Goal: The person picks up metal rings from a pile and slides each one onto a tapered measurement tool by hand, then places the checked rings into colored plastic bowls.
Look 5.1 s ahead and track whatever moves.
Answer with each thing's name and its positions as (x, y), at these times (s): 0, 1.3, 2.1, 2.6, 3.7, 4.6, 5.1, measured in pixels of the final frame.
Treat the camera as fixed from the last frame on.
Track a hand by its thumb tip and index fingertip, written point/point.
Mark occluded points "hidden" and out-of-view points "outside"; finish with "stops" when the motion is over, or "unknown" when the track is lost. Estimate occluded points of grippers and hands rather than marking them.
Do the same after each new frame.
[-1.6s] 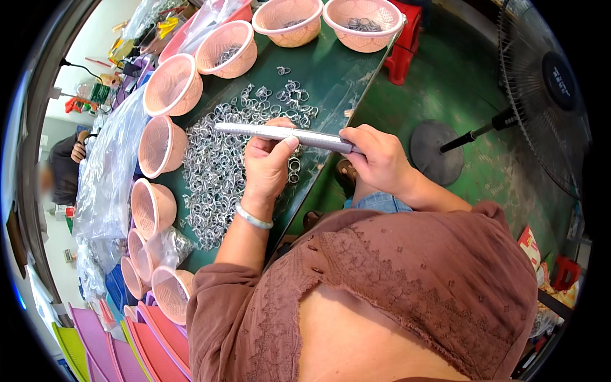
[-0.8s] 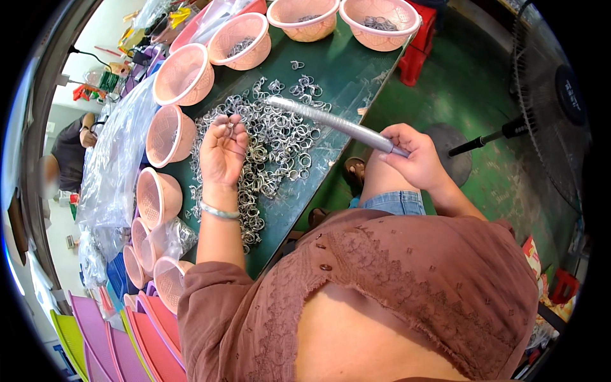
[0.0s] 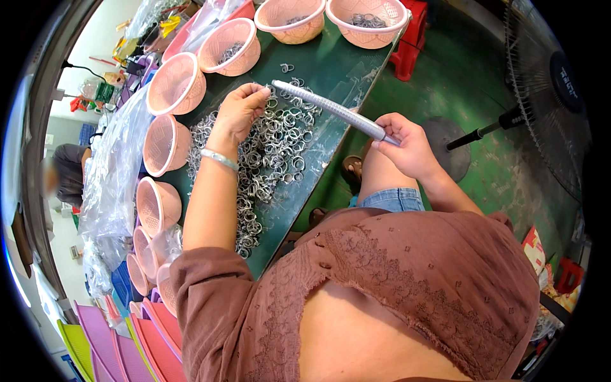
tapered metal ring sizing stick: (337, 109) (287, 132) (338, 97) (341, 101) (276, 131) (281, 130) (287, 124)
silver metal ring: (268, 89) (299, 131) (255, 116) hidden hidden hidden hidden
silver metal ring: hidden hidden hidden hidden (300, 133) (305, 133) (311, 126)
left hand: (266, 90)/(267, 93) (300, 142)/(301, 119) (243, 106)/(251, 102) (292, 106)/(286, 106) (299, 146)/(301, 119) (305, 145)/(305, 119) (308, 136)/(308, 114)
right hand: (376, 145)/(376, 128) (360, 143)/(353, 130) (378, 136)/(379, 120) (378, 140)/(379, 124) (351, 144)/(344, 130) (353, 144)/(349, 130) (360, 141)/(358, 127)

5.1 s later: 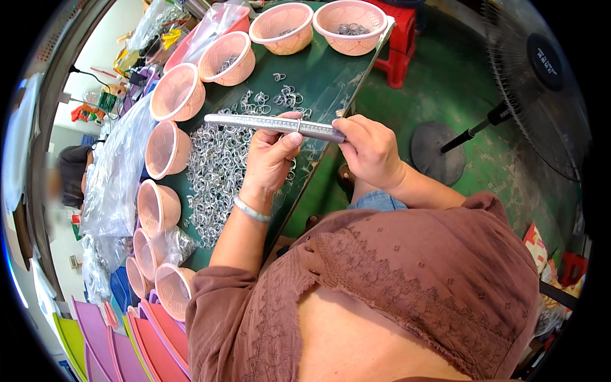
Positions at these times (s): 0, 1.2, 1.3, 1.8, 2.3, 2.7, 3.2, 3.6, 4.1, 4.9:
tapered metal ring sizing stick: (277, 124) (363, 84) (372, 88) (397, 85) (382, 91) (354, 101) (345, 103) (344, 104) (340, 102) (337, 102)
silver metal ring: (299, 126) (378, 91) (329, 50) hidden hidden hidden hidden hidden hidden hidden
left hand: (296, 134)/(297, 116) (372, 86)/(373, 84) (339, 53)/(343, 56) outside/(320, 0) (272, 46)/(273, 45) (266, 109)/(271, 103) (260, 94)/(263, 88) (271, 143)/(273, 118) (270, 91)/(265, 84) (257, 108)/(254, 97)
right hand: (345, 139)/(341, 124) (403, 129)/(407, 111) (410, 133)/(415, 116) (422, 134)/(425, 119) (410, 139)/(410, 122) (390, 146)/(389, 128) (381, 145)/(380, 128) (378, 144)/(377, 128) (373, 142)/(372, 126) (370, 141)/(369, 125)

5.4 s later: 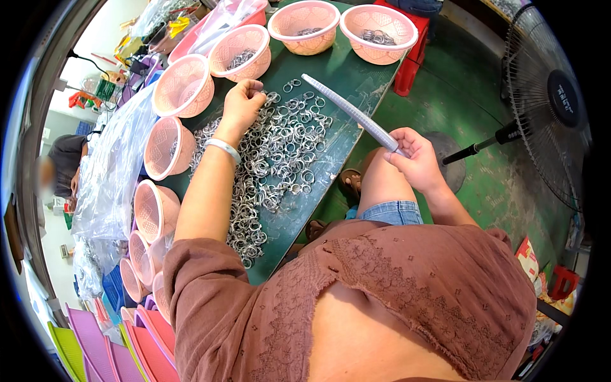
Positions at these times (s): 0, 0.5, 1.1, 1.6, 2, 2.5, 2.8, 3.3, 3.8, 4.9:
tapered metal ring sizing stick: (357, 113) (356, 114) (360, 114) (352, 116) (348, 120) (340, 130) (326, 138) (269, 137) (267, 141) (306, 148)
silver metal ring: hidden hidden (273, 83) (276, 99) (265, 108) (249, 135) (232, 163) hidden hidden hidden
left hand: (265, 97)/(262, 88) (270, 91)/(269, 84) (276, 83)/(278, 74) (269, 97)/(279, 94) (263, 113)/(264, 109) (251, 145)/(250, 134) (234, 175)/(232, 164) (254, 226)/(239, 205) (259, 171)/(252, 157) (257, 179)/(249, 174)

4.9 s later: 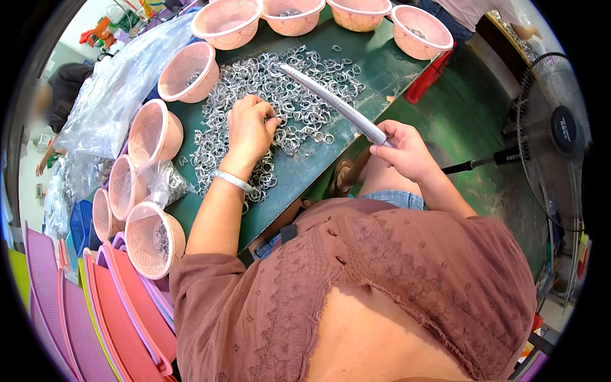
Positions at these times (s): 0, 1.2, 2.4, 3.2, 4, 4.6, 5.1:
tapered metal ring sizing stick: (337, 103) (270, 127) (325, 97) (314, 109) (271, 114) (274, 117) (382, 83)
silver metal ring: hidden hidden hidden (247, 85) (295, 117) (284, 119) (320, 34)
left hand: (277, 122)/(270, 115) (289, 133)/(271, 95) (265, 104)/(267, 100) (244, 90)/(245, 78) (291, 129)/(288, 102) (285, 125)/(283, 107) (324, 42)/(317, 35)
right hand: (373, 148)/(371, 138) (340, 134)/(334, 120) (365, 128)/(366, 118) (358, 134)/(357, 124) (340, 133)/(335, 115) (340, 135)/(336, 119) (399, 134)/(401, 120)

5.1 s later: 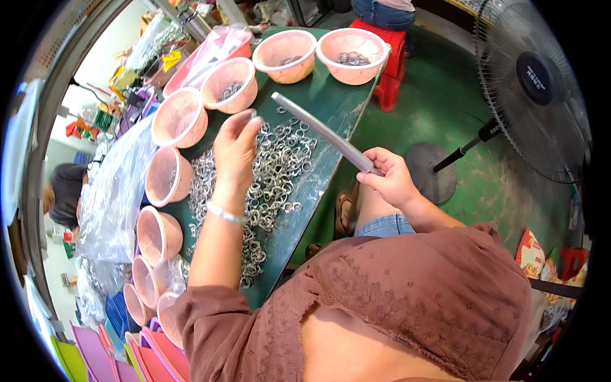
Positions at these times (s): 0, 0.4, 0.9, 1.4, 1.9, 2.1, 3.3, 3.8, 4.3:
tapered metal ring sizing stick: (327, 134) (363, 110) (359, 116) (324, 133) (315, 136) (320, 135) (300, 155) (265, 159) (261, 168)
silver metal ring: hidden hidden hidden hidden hidden hidden (244, 138) (280, 160) (277, 168)
left hand: (257, 122)/(253, 114) (328, 32)/(319, 32) (258, 74)/(260, 76) (255, 155)/(254, 152) (262, 128)/(260, 122) (261, 131)/(259, 127) (241, 144)/(243, 119) (279, 172)/(263, 132) (279, 180)/(259, 137)
right hand: (360, 177)/(359, 161) (390, 166)/(390, 150) (385, 166)/(384, 152) (359, 176)/(356, 162) (351, 178)/(348, 164) (354, 177)/(351, 164) (342, 183)/(341, 170) (333, 170)/(326, 157) (330, 174)/(322, 161)

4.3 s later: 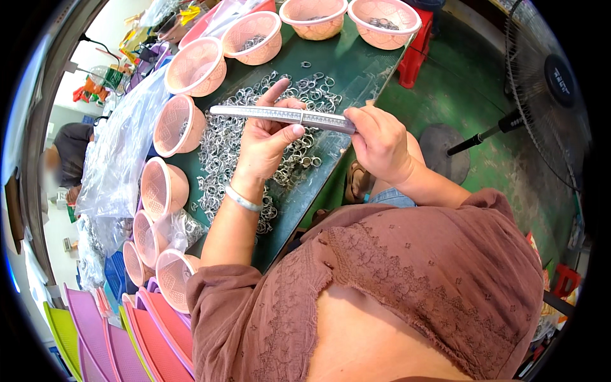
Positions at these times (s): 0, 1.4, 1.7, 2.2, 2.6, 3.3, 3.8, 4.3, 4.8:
tapered metal ring sizing stick: (284, 115) (330, 83) (348, 83) (349, 91) (370, 94) (366, 91) (343, 100) (333, 103) (312, 115)
silver metal ring: (302, 117) (338, 86) (359, 83) (358, 89) (273, 72) hidden hidden hidden hidden
silver metal ring: hidden hidden hidden hidden hidden hidden hidden (266, 83) (245, 95)
left hand: (304, 128)/(285, 83) (336, 89)/(322, 63) (358, 85)/(357, 74) (359, 92)/(358, 86) (273, 56)/(277, 58) (258, 89)/(257, 83) (262, 117)/(260, 110) (264, 87)/(261, 86) (240, 98)/(248, 93)
right hand: (356, 130)/(350, 114) (377, 120)/(379, 104) (390, 123)/(390, 107) (394, 127)/(393, 111) (408, 136)/(406, 122) (401, 134)/(398, 120) (382, 138)/(378, 123) (372, 138)/(369, 123) (357, 144)/(356, 130)

